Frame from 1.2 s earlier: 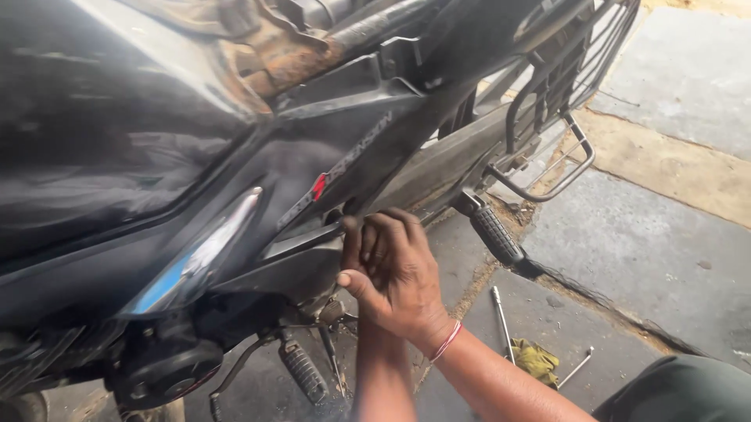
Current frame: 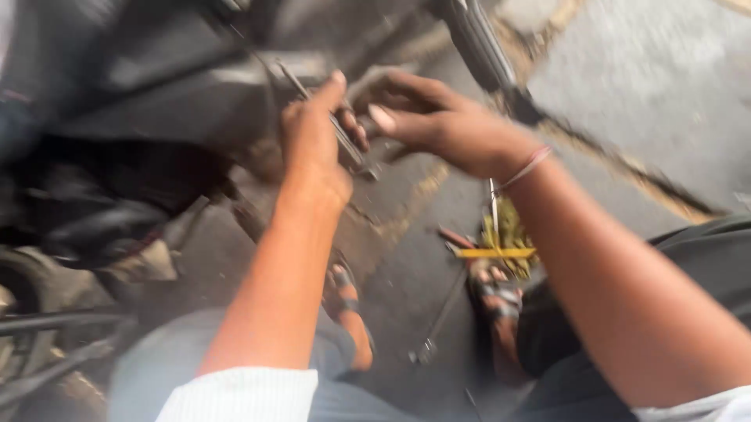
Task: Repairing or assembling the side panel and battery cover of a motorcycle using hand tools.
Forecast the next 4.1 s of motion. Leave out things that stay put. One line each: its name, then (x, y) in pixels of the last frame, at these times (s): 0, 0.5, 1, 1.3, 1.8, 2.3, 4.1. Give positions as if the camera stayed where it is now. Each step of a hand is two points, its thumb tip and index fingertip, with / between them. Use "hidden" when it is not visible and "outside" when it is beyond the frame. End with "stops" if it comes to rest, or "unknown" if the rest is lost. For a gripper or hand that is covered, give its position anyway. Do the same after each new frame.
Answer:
small steel spanner: (329, 122) (419, 233) hidden hidden hidden hidden (427, 296)
yellow-handled T socket wrench: (494, 217) (487, 204) (482, 206) (445, 234) (422, 262) (436, 274) (441, 313)
yellow-green rag: (507, 234) (507, 234) (505, 208) (470, 230) (565, 207) (526, 245) hidden
plain steel socket wrench: (541, 224) (541, 224) (541, 224) (541, 224) (541, 224) (555, 195) hidden
left hand: (336, 81)/(339, 106) (418, 246)/(417, 248) (438, 228)/(431, 227) (452, 241)/(451, 235) (429, 275)/(429, 269) (436, 257)/(434, 252) (482, 185)/(468, 170)
right hand: (381, 122)/(366, 103) (490, 236)/(502, 226) (472, 231)/(480, 227) (468, 249)/(471, 230) (618, 194)/(621, 194) (531, 218)/(542, 225) unknown

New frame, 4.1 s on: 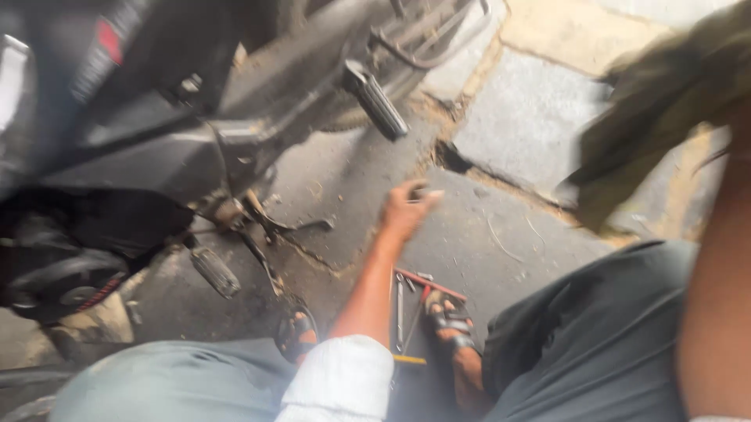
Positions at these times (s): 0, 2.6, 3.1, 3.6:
left hand: (439, 201)/(427, 189) outside outside outside

